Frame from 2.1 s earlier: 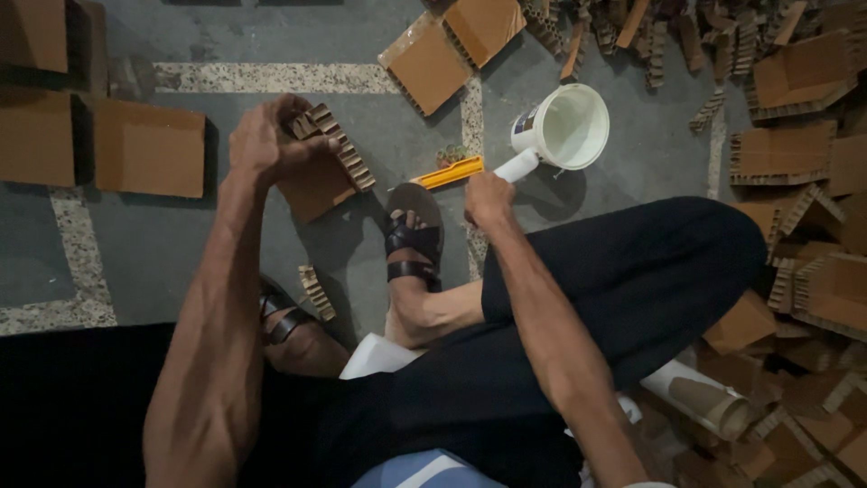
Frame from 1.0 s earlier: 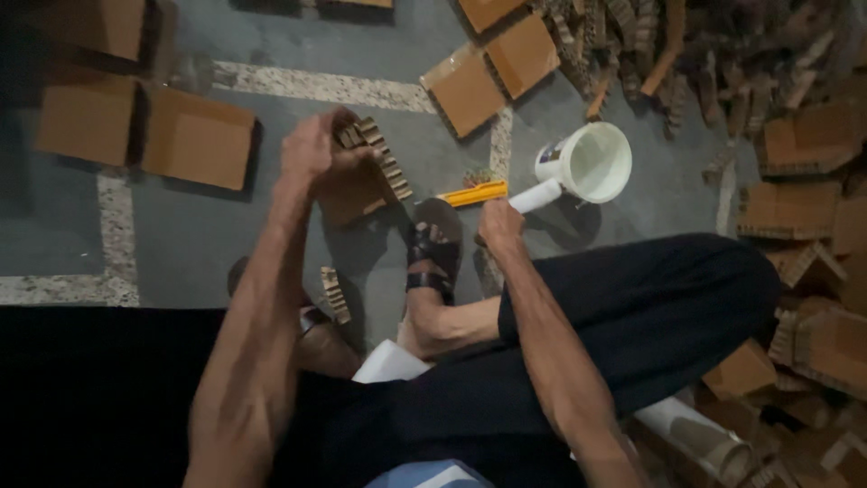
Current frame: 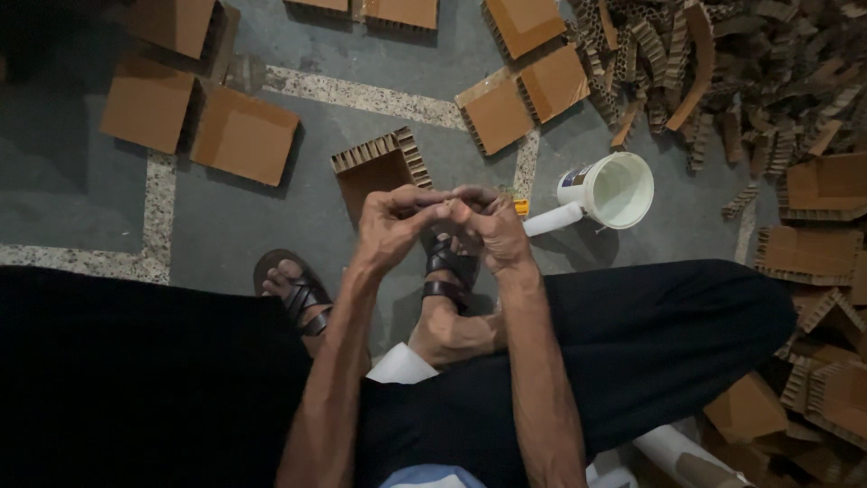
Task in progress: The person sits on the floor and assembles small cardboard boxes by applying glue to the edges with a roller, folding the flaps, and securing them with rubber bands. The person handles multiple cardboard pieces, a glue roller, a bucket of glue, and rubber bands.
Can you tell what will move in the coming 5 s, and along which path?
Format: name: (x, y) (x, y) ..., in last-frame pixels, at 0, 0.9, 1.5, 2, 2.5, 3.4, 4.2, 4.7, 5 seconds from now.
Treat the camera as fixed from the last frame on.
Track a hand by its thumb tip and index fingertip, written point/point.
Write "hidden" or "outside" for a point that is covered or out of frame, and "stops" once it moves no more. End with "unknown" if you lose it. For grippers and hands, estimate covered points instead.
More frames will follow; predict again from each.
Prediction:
folded cardboard corner box: (381, 169) (381, 169) (377, 172) (394, 162) (399, 171) (395, 158) (294, 146) (348, 215) (368, 229)
small honeycomb cardboard strip: (352, 293) (352, 293) (352, 293) (352, 293) (352, 293) hidden (365, 270) (510, 217) (461, 222)
thin yellow rubber band: hidden (385, 202) (372, 190) hidden hidden (418, 162) (314, 150) (391, 213) (407, 233)
left hand: (445, 211)/(446, 197) (340, 184)/(344, 179) (331, 171)/(337, 150) (413, 172)/(356, 115) (414, 171)/(358, 114) (377, 175)/(361, 164) (227, 169)/(256, 135) (324, 198)/(317, 171) (356, 205)/(345, 190)
right hand: (455, 205)/(454, 196) (443, 215)/(426, 198) (416, 200)/(412, 137) (414, 204)/(409, 149) (401, 210)/(417, 195) (403, 225)/(413, 182) (358, 268)/(365, 256) (536, 187)/(501, 142) (466, 196)/(471, 168)

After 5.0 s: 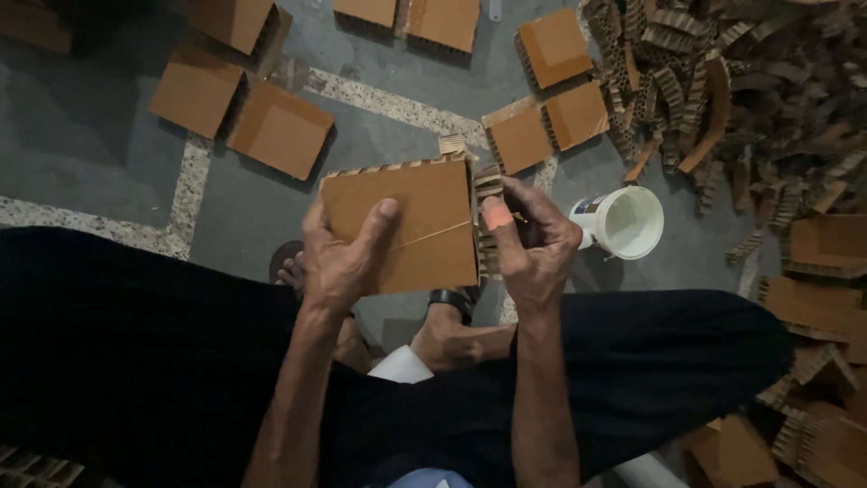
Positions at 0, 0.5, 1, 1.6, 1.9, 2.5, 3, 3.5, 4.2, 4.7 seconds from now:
folded cardboard corner box: (404, 224) (410, 230) (391, 221) (387, 217) (402, 225) (430, 246) (434, 253) (438, 261) (433, 247) (432, 238)
small honeycomb cardboard strip: (489, 228) (485, 240) (483, 275) (492, 290) (532, 262) (507, 250) (510, 241) (515, 246) (512, 248) (553, 285)
thin yellow rubber band: (433, 235) (435, 237) (420, 229) (415, 225) (429, 233) (455, 255) (459, 262) (462, 271) (461, 256) (447, 248)
left hand: (391, 202)/(380, 188) (397, 205)/(386, 191) (379, 197)/(368, 186) (373, 196)/(362, 184) (390, 200)/(381, 186) (421, 226)/(407, 215) (425, 232)/(410, 219) (430, 241)/(414, 224) (423, 226)/(407, 210) (388, 210)/(407, 207)
right hand: (493, 207)/(500, 181) (490, 220)/(496, 190) (487, 260)/(487, 234) (490, 278)/(487, 251) (540, 247)/(539, 222) (515, 231)/(520, 205) (516, 226)/(521, 202) (521, 230)/(525, 206) (518, 233)/(523, 206) (550, 268)/(550, 236)

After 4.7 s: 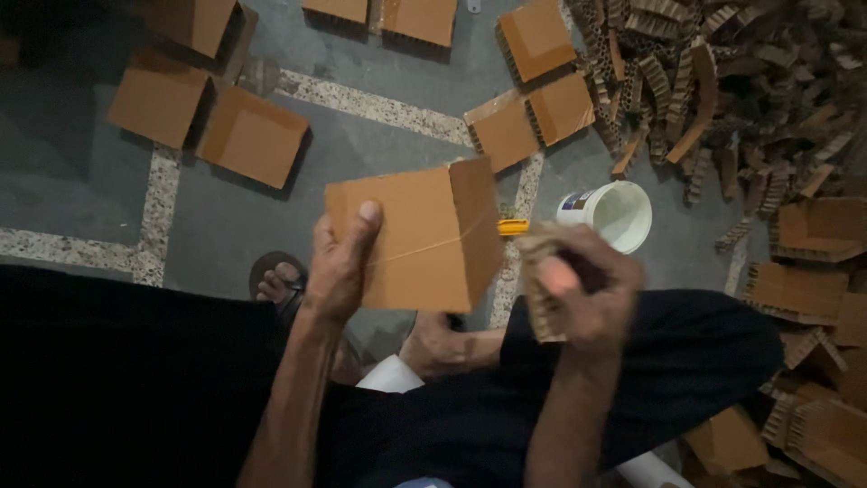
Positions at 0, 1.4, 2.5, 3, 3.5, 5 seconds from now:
folded cardboard corner box: (417, 236) (442, 267) (439, 254) (442, 254) (437, 253) (434, 244)
small honeycomb cardboard strip: (543, 285) (499, 220) (498, 260) (481, 311) (474, 319) (518, 289)
thin yellow rubber band: (433, 245) (450, 269) (444, 255) (452, 258) (448, 256) (439, 264)
left hand: (369, 208)/(390, 204) (401, 221)/(428, 227) (395, 211)/(423, 218) (400, 213)/(421, 218) (397, 213)/(417, 215) (358, 212)/(392, 196)
right hand: (541, 264)/(540, 231) (515, 227)/(512, 207) (517, 265)/(511, 245) (502, 315)/(497, 295) (494, 313)/(489, 295) (539, 298)/(534, 278)

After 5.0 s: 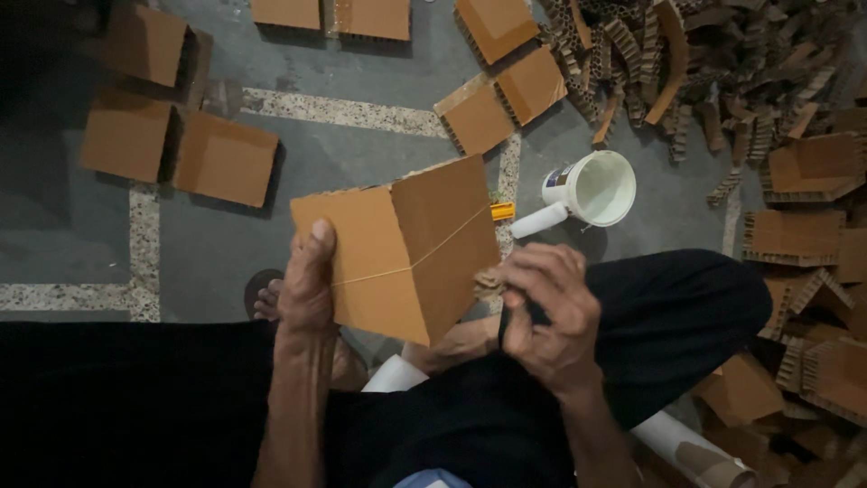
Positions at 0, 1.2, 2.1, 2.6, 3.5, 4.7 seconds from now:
small honeycomb cardboard strip: (489, 282) (401, 224) (393, 218) (534, 246) (482, 289) (461, 300)
thin yellow rubber band: (409, 267) (469, 259) (454, 257) (424, 255) (438, 237) (433, 243)
left hand: (317, 226)/(354, 205) (342, 294)/(354, 255) (346, 275)/(346, 249) (327, 229)/(355, 218) (347, 221)/(379, 224) (347, 224)/(380, 227)
right hand: (512, 288)/(503, 269) (505, 272)/(441, 255) (487, 276)/(438, 269) (534, 259)/(550, 239) (499, 297)/(488, 277) (478, 305)/(466, 289)

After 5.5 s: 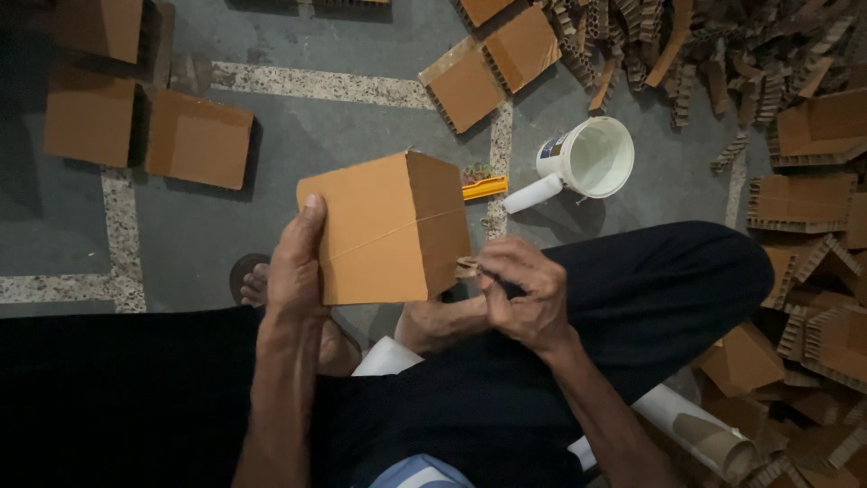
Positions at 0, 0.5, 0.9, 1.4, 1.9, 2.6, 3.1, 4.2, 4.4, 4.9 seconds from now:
folded cardboard corner box: (389, 229) (386, 228) (385, 222) (399, 240) (404, 244) (410, 248) (413, 250) (428, 268) (428, 267) (414, 240)
small honeycomb cardboard strip: (467, 267) (477, 258) (504, 278) (484, 249) (487, 246) (491, 237) (500, 230) (509, 184) (517, 163) (507, 279)
thin yellow rubber band: (412, 221) (412, 221) (406, 230) (422, 252) (431, 251) (437, 256) (438, 258) (457, 276) (459, 274) (434, 244)
left hand: (310, 200)/(350, 199) (306, 201)/(344, 196) (311, 201)/(352, 199) (349, 207)/(373, 199) (384, 223)/(383, 212) (389, 226)/(390, 211) (390, 225)/(392, 210) (411, 242)/(410, 227) (412, 241)/(411, 224) (367, 218)/(391, 216)
right hand: (487, 278)/(481, 263) (495, 267)/(491, 253) (507, 264)/(516, 233) (487, 221)/(495, 194) (489, 221)/(493, 199) (491, 208)/(490, 190) (506, 199)/(504, 177) (521, 151)/(525, 126) (533, 133)/(535, 108) (510, 258)/(519, 221)

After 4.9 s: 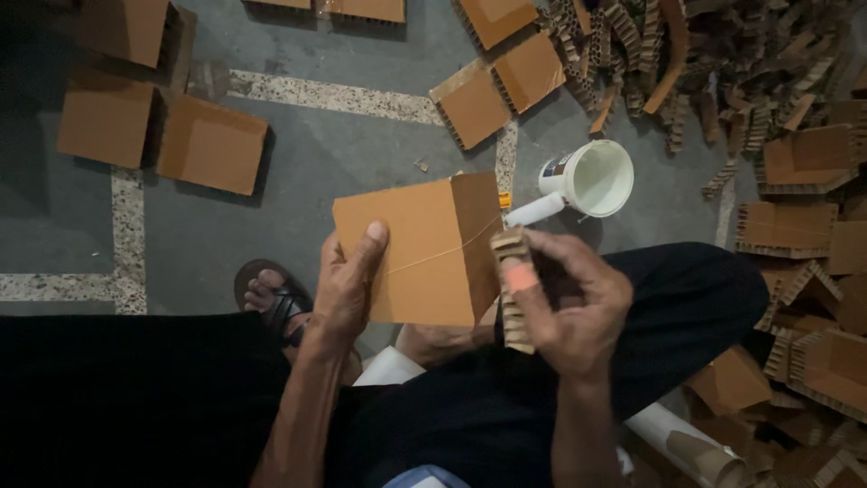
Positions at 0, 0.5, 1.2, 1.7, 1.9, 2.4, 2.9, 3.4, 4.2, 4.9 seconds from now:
folded cardboard corner box: (420, 249) (410, 248) (411, 245) (409, 245) (415, 237) (423, 261) (415, 256) (436, 263) (409, 222) (395, 198)
small honeycomb cardboard strip: (515, 290) (488, 310) (511, 361) (486, 339) (451, 349) (494, 276) (484, 247) (502, 221) (550, 236) (462, 327)
thin yellow rubber band: (440, 253) (433, 257) (430, 258) (432, 257) (439, 248) (432, 273) (429, 268) (436, 262) (417, 208) (408, 175)
left hand: (376, 227)/(397, 225) (371, 226)/(386, 215) (360, 228)/(381, 216) (370, 225)/(382, 214) (366, 221)/(383, 204) (380, 232)/(397, 212) (377, 231)/(397, 215) (372, 226)/(400, 227) (316, 211)/(357, 196) (314, 198)/(353, 184)
right hand: (518, 269)/(528, 234) (487, 288)/(494, 267) (512, 339)/(509, 316) (487, 321)/(491, 305) (483, 365)/(480, 342) (500, 260)/(509, 229) (485, 221)/(494, 197) (534, 227)/(522, 208) (563, 237)/(562, 219) (477, 315)/(474, 300)

